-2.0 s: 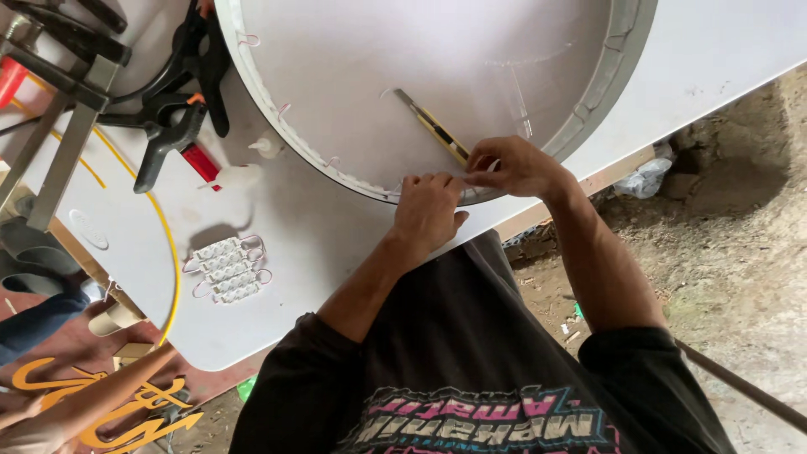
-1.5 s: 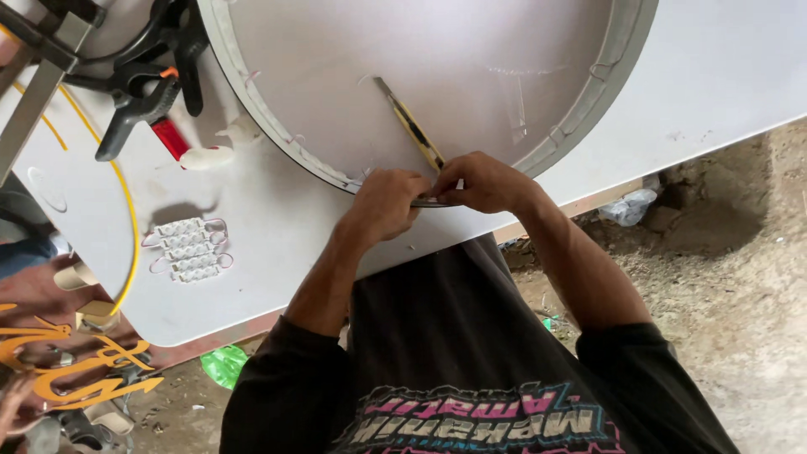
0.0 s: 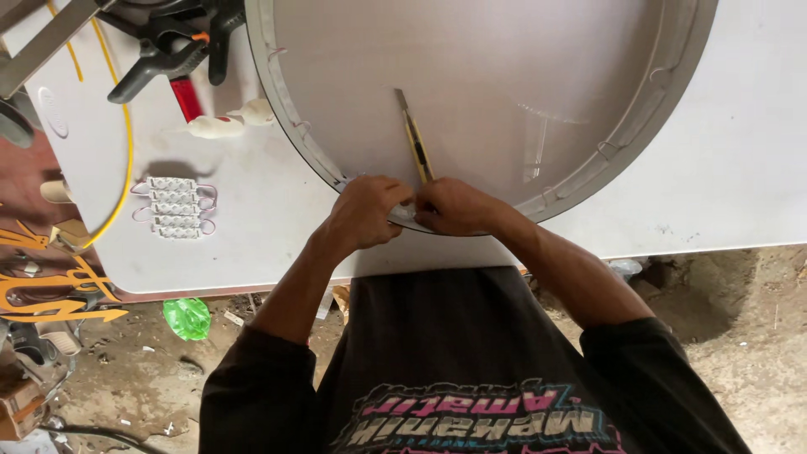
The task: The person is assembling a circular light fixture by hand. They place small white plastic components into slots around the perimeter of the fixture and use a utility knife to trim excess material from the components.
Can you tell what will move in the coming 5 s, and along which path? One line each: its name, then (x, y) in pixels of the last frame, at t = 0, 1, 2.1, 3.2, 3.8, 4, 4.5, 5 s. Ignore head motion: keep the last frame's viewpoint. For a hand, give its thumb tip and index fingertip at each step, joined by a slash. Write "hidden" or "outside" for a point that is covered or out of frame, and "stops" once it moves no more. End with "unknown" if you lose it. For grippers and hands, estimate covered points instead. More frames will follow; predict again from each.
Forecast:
round light fixture with grey rim: (479, 66) (479, 66) (479, 66) (540, 77) (532, 58) stops
small white glue bottle: (256, 113) (256, 113) (264, 123) (390, 107) (380, 104) (380, 108) (401, 117) (383, 105)
left hand: (400, 227)/(404, 204) (171, 165)/(188, 165) (299, 188)/(269, 162) (335, 114)/(319, 53) (347, 163)/(317, 134) (344, 154)/(313, 125) (342, 148)/(332, 136) (329, 137)/(333, 142)
right hand: (416, 214)/(424, 215) (263, 144)/(260, 142) (238, 93)/(246, 106) (389, 126)/(382, 109) (368, 111)/(363, 89) (377, 117)/(372, 95) (413, 126)/(399, 104) (378, 119)/(373, 89)

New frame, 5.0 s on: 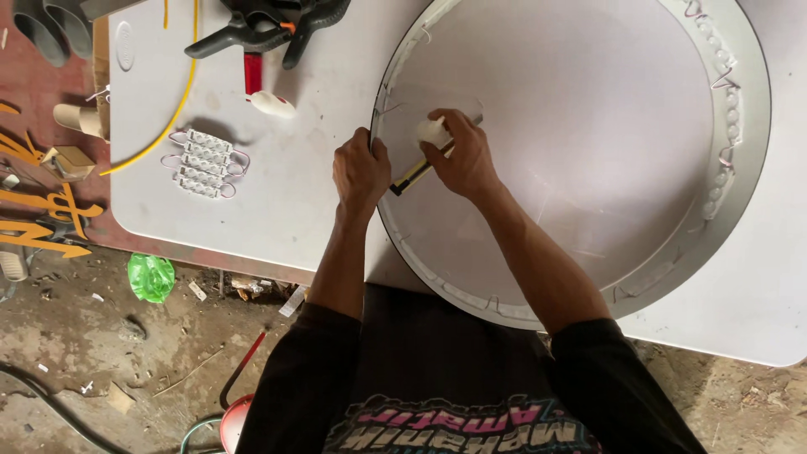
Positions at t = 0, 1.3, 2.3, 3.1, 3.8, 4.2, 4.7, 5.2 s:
small white glue bottle: (434, 132) (424, 114) (424, 114) (424, 114) (425, 125) (440, 121) (424, 123) (423, 126)
left hand: (373, 145)/(374, 151) (407, 163)/(378, 106) (393, 153)/(371, 109) (383, 158)/(372, 115) (379, 143)/(377, 132) (395, 157)/(370, 103) (404, 180)/(376, 100) (404, 182)/(377, 100)
right hand: (426, 143)/(431, 116) (373, 143)/(372, 146) (369, 134)/(373, 121) (385, 142)/(386, 131) (416, 133)/(426, 112) (456, 133)/(451, 111) (439, 128)/(426, 118) (437, 129)/(425, 121)

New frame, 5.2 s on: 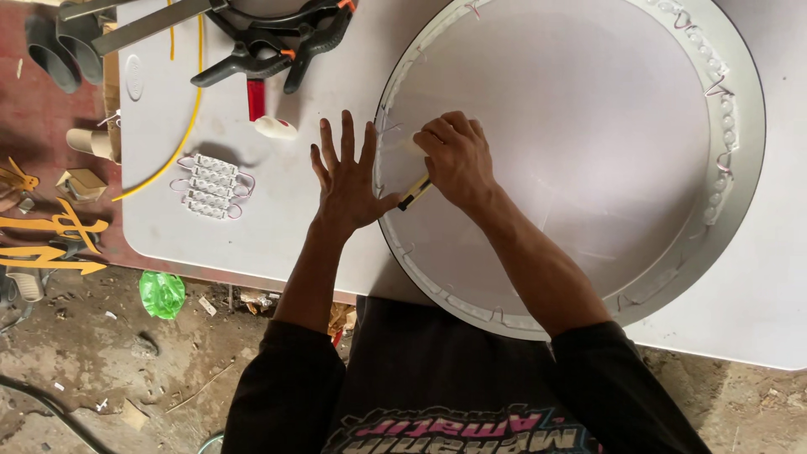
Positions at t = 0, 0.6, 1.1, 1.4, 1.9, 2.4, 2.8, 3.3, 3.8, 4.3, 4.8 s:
small white glue bottle: (417, 145) (421, 155) (418, 167) (426, 162) (426, 136) stops
left hand: (400, 200)/(371, 123) (398, 200)/(371, 125) (397, 203)/(371, 128) (396, 203)/(371, 127) (381, 183)/(384, 172) (381, 168)/(379, 169) (388, 158)/(378, 161) stops
right hand: (431, 148)/(418, 140) (432, 160)/(421, 149) (429, 175)/(419, 163) (436, 172)/(430, 154) (419, 142)/(426, 122) (387, 198)/(403, 174) (363, 204)/(379, 180) (363, 186)/(376, 183) (371, 177)/(377, 180) stops

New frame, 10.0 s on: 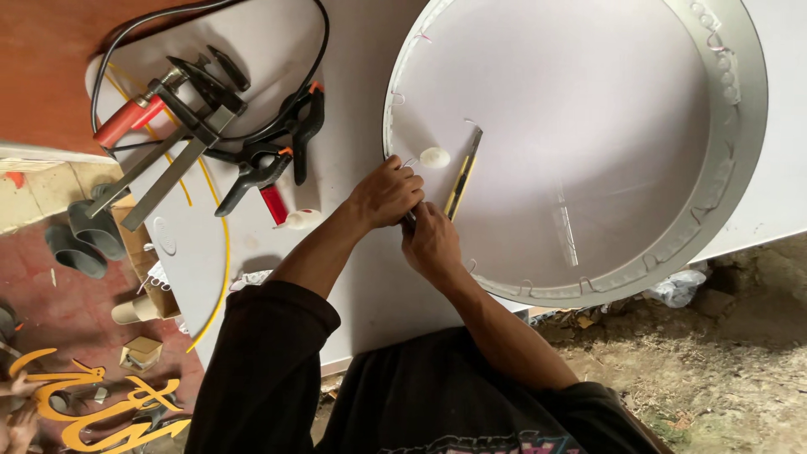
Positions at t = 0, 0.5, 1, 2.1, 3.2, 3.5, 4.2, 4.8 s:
left hand: (411, 197)/(407, 199) (410, 199)/(406, 201) (408, 193)/(405, 199) (414, 189)/(408, 197) (416, 190)/(411, 198) (416, 190)/(410, 197) (414, 191)/(408, 200) (371, 194)/(375, 194)
right hand: (406, 222)/(412, 221) (406, 225)/(413, 222) (404, 223)/(413, 218) (405, 222)/(411, 217) (408, 225)/(413, 221) (407, 222)/(412, 219) (404, 231)/(418, 214) (410, 166)/(420, 125)

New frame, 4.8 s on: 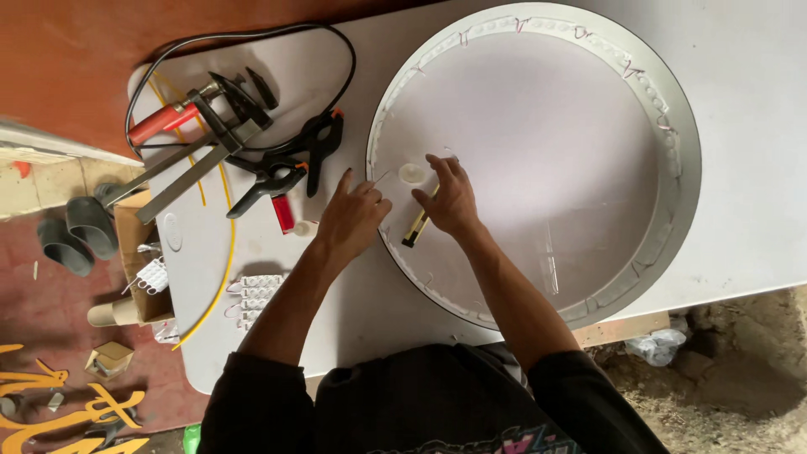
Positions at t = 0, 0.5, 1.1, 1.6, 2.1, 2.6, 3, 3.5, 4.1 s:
small white glue bottle: (412, 174) (417, 206) (454, 267) (470, 260) (457, 254) (461, 262) (467, 261) (477, 263) (456, 218)
left hand: (376, 213)/(380, 213) (377, 235)/(377, 240) (396, 272)/(402, 242) (398, 251)/(424, 236) (399, 255)/(413, 243) (394, 254)/(412, 242) (395, 254)/(412, 243) (398, 254)/(409, 250) (402, 272)/(409, 265)
right hand: (415, 192)/(428, 157) (416, 211)/(431, 200) (452, 273)/(451, 255) (449, 275)/(446, 262) (445, 270)/(443, 261) (452, 278)/(448, 268) (452, 279)/(448, 268) (462, 279)/(456, 267) (430, 230)/(444, 213)

